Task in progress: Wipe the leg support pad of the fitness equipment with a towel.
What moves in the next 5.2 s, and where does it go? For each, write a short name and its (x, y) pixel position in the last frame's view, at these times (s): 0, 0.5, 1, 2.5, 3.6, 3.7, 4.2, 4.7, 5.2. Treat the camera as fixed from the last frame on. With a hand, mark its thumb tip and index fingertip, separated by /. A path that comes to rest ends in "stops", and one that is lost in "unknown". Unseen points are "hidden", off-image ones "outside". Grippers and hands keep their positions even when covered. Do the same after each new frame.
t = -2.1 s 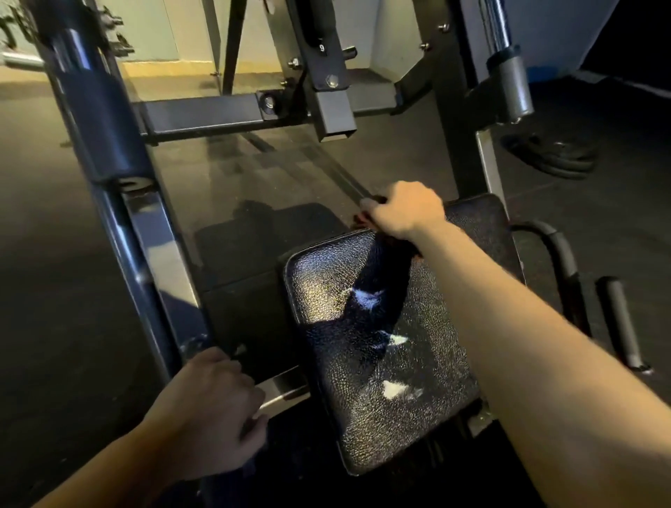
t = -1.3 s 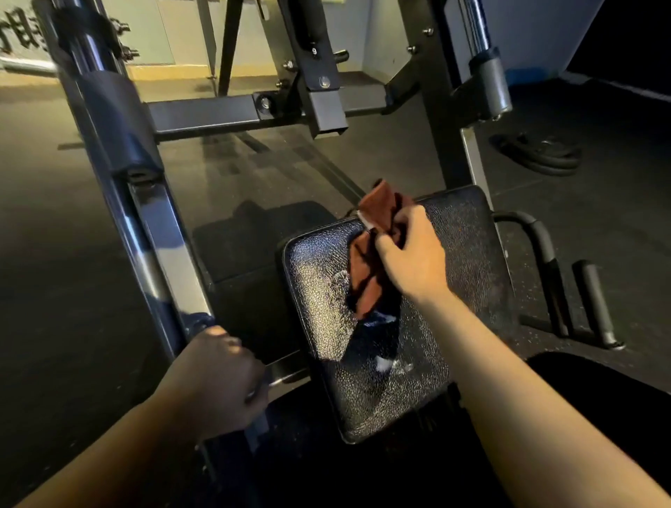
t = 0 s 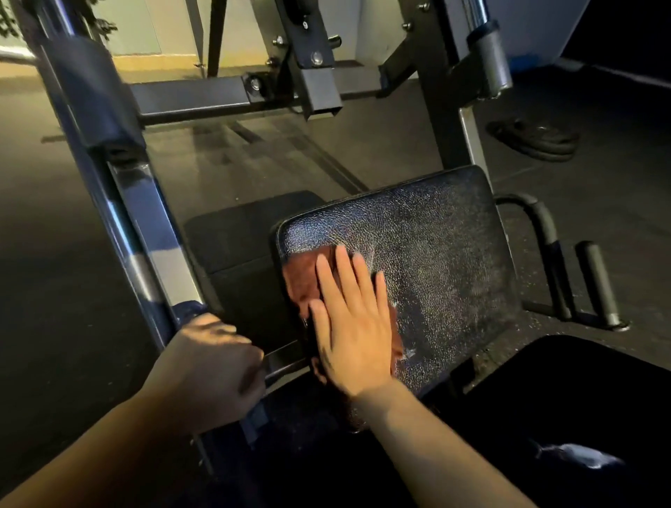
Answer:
reddish-brown towel: (330, 299) (390, 230) (390, 255) (443, 285) (340, 320) (340, 320) (457, 317) (468, 287) (302, 309)
left hand: (263, 370)/(238, 384) (266, 368)/(241, 382) (264, 366)/(240, 383) (259, 369)/(238, 386) (263, 361)/(237, 382) (261, 362)/(236, 384) (260, 355)/(233, 382) stops
right hand: (318, 296)/(322, 257) (385, 239)/(394, 212) (402, 270)/(408, 229) (445, 285)/(463, 274) (328, 340)/(343, 302) (351, 334)/(357, 298) (458, 325)/(472, 320) (476, 292)/(491, 285) (296, 335)/(309, 289)

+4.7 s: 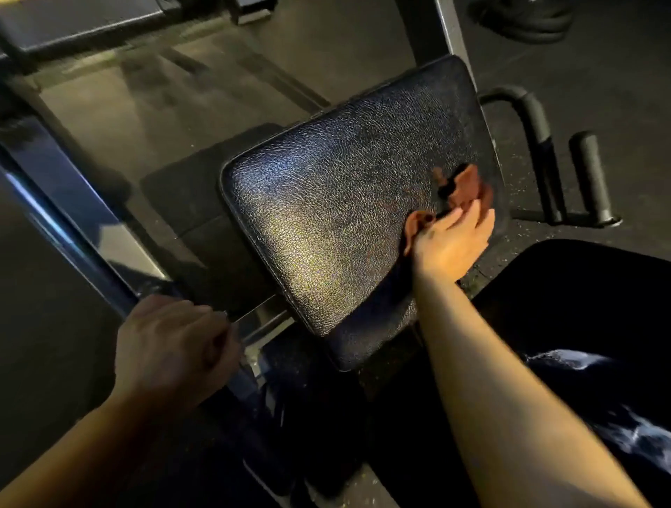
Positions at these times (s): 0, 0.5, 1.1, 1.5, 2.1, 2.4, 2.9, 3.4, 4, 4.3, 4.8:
reddish-brown towel: (453, 206) (270, 262) (451, 219) (268, 194) (423, 283) (375, 436) (389, 421) (472, 317) (496, 356) (569, 312) outside
left hand: (234, 318)/(210, 350) (234, 320)/(213, 348) (233, 321)/(209, 353) (243, 323)/(223, 354) (232, 313)/(209, 346) (230, 338)/(203, 357) (269, 344)/(260, 341) (370, 304)/(385, 263) (375, 297)/(387, 261) (374, 296)/(384, 267) (370, 295)/(385, 270)
right hand: (461, 211)/(478, 200) (269, 291)/(273, 240) (460, 227)/(475, 216) (281, 209)/(286, 168) (439, 281)/(446, 268) (356, 439)/(386, 386) (369, 451)/(379, 400) (465, 308)/(473, 285) (494, 367)/(505, 331) (528, 330)/(544, 310) outside

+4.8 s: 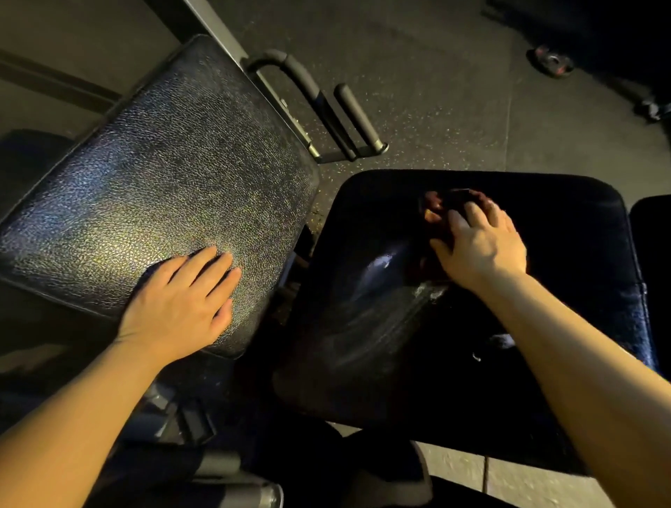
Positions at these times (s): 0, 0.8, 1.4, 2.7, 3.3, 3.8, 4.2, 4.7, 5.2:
reddish-brown towel: (449, 222) (397, 254) (406, 222) (454, 272) (384, 342) (436, 355) (421, 332) (452, 365) (458, 359)
left hand: (227, 290)/(231, 261) (226, 289)/(231, 263) (227, 290)/(231, 263) (225, 290)/(231, 264) (224, 289)/(230, 266) (360, 327)/(347, 303) (339, 282)/(336, 293) (522, 422)/(509, 419) (476, 381)/(499, 340)
right hand: (435, 239)/(452, 217) (385, 277)/(380, 254) (385, 243)/(391, 223) (434, 300)/(449, 271) (384, 314)/(379, 320) (461, 383)/(457, 318) (496, 323)/(499, 312) (519, 310)/(513, 284) (575, 410)/(560, 352)

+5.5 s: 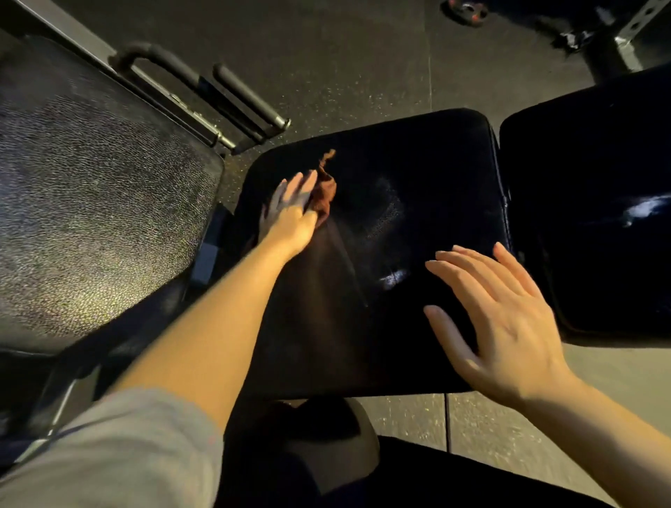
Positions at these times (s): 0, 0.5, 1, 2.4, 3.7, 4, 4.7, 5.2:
reddish-brown towel: (310, 202) (307, 312) (305, 192) (357, 284) (341, 203) (456, 259) (374, 216) (321, 227)
left hand: (307, 212)/(311, 172) (309, 336)/(326, 290) (309, 202)/(305, 183) (362, 283)/(357, 238) (343, 215)/(335, 208) (485, 287)/(505, 230) (391, 232)/(377, 232) (331, 232)/(321, 231)
right hand: (428, 302)/(429, 262) (431, 308)/(430, 267) (436, 298)/(433, 270) (445, 290)/(448, 256) (465, 267)/(466, 228) (483, 271)/(483, 220) (463, 273)/(463, 235) (459, 278)/(461, 241)

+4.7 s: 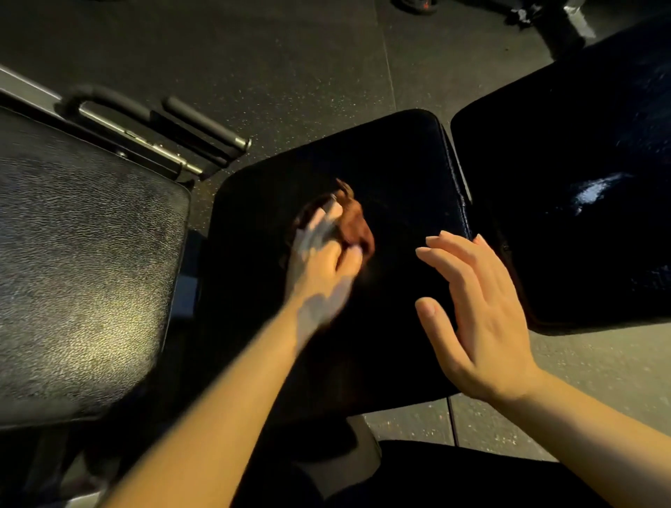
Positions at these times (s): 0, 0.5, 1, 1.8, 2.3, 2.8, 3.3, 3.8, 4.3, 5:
reddish-brown towel: (341, 230) (291, 248) (340, 279) (331, 201) (291, 196) (431, 199) (227, 289) (317, 277) (314, 324) (477, 286)
left hand: (358, 245)/(348, 245) (301, 252)/(292, 251) (288, 252)/(287, 237) (354, 190)/(350, 167) (292, 187)/(286, 173) (424, 225)/(424, 182) (231, 285)/(221, 272) (316, 294)/(306, 268) (330, 331)/(315, 307) (491, 286)/(485, 249)
right hand: (422, 287)/(421, 245) (421, 290)/(421, 250) (419, 290)/(422, 253) (420, 292)/(419, 258) (419, 298)/(426, 244) (418, 292)/(428, 235) (419, 287)/(438, 235) (430, 293)/(441, 240) (447, 294)/(444, 250) (554, 371)/(518, 320)

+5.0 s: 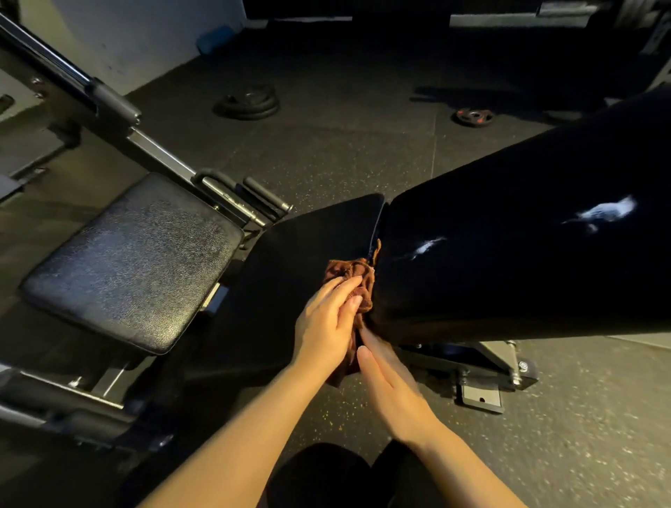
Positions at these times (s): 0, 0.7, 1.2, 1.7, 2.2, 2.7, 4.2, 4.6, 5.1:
reddish-brown towel: (348, 295) (401, 234) (439, 227) (504, 258) (503, 237) (434, 234) (531, 174) (429, 220) (518, 214)
left hand: (354, 296)/(360, 275) (402, 218)/(399, 207) (446, 209)/(443, 191) (508, 261)/(523, 225) (509, 229)/(518, 193) (443, 222)/(439, 200) (552, 160)/(538, 143) (448, 207)/(442, 187) (541, 216)/(536, 176)
right hand: (357, 345)/(357, 316) (569, 242)/(576, 222) (561, 243)/(572, 206) outside outside outside outside outside outside

